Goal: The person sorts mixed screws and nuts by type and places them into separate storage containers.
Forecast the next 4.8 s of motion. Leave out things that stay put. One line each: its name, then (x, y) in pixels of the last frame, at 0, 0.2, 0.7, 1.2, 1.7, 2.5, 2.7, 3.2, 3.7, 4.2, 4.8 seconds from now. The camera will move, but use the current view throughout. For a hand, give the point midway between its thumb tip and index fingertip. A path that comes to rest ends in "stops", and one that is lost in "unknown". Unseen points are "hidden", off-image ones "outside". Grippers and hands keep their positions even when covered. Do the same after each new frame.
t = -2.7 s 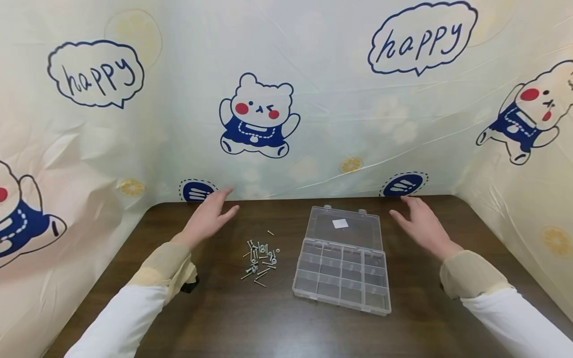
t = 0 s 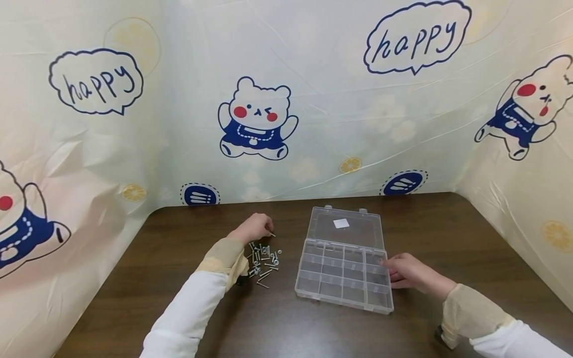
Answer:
short silver screw: (272, 235) (272, 235) hidden hidden hidden (301, 228) (309, 232) (311, 241) (312, 250) (313, 259) (313, 259)
left hand: (262, 233) (263, 234) (263, 235) (264, 234) (264, 238) (291, 230) (301, 234) (306, 247) (293, 249) (268, 254) (256, 258)

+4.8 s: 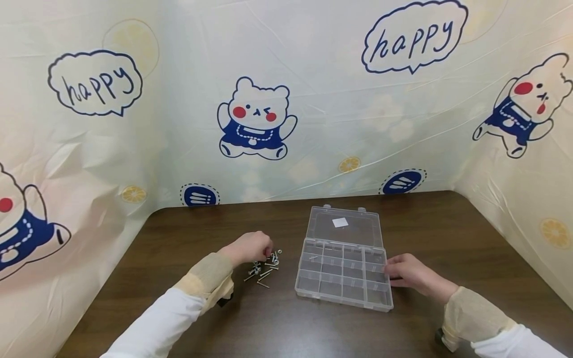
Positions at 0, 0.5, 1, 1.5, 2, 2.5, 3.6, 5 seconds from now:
short silver screw: hidden hidden (290, 246) (311, 240) (311, 244) (312, 247) stops
left hand: (256, 258) (259, 259) (277, 247) (302, 241) (307, 244) (301, 248) (269, 267) (300, 245)

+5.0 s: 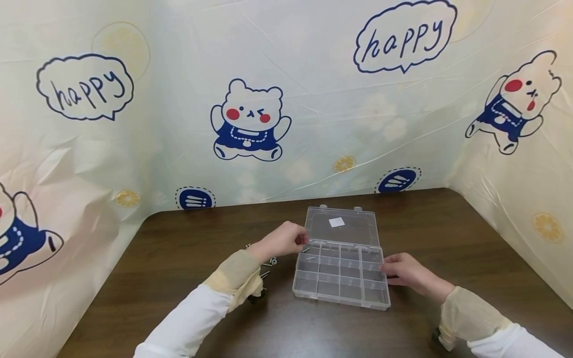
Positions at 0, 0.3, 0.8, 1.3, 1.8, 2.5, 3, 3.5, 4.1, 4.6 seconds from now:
short silver screw: hidden hidden hidden hidden hidden hidden (288, 246) (305, 241) (308, 245) (305, 249)
left hand: (296, 246) (300, 246) (293, 244) (274, 252) (266, 256) (267, 259) (278, 250) (296, 243) (297, 244) (292, 245)

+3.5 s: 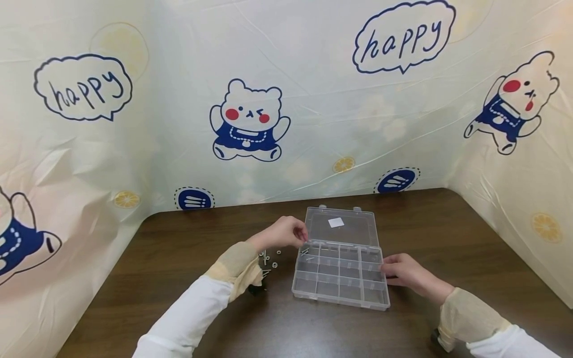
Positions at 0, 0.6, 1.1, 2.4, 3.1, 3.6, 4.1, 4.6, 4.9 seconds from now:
left hand: (295, 244) (297, 245) (291, 246) (257, 248) (250, 248) (245, 256) (245, 260) stops

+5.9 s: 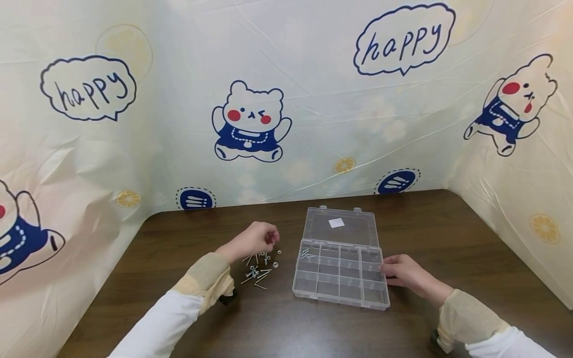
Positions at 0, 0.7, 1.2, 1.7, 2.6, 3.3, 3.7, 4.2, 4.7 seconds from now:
short silver screw: (273, 242) (292, 234) (301, 238) (309, 243) (310, 254) hidden hidden hidden hidden
left hand: (265, 245) (285, 239) (291, 239) (300, 244) (270, 241) (248, 243) stops

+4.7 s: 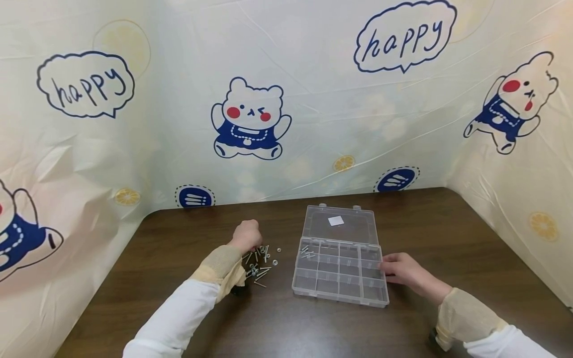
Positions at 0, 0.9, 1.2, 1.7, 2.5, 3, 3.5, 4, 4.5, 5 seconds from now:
long silver screw: (256, 257) (260, 249) (267, 242) (293, 242) (306, 253) (312, 272) stops
long silver screw: (249, 259) hidden hidden hidden hidden hidden hidden hidden hidden (267, 243)
left hand: (249, 242) (252, 243) (258, 240) (284, 241) (295, 254) (266, 253) (245, 253) (243, 256) (246, 256) (258, 245)

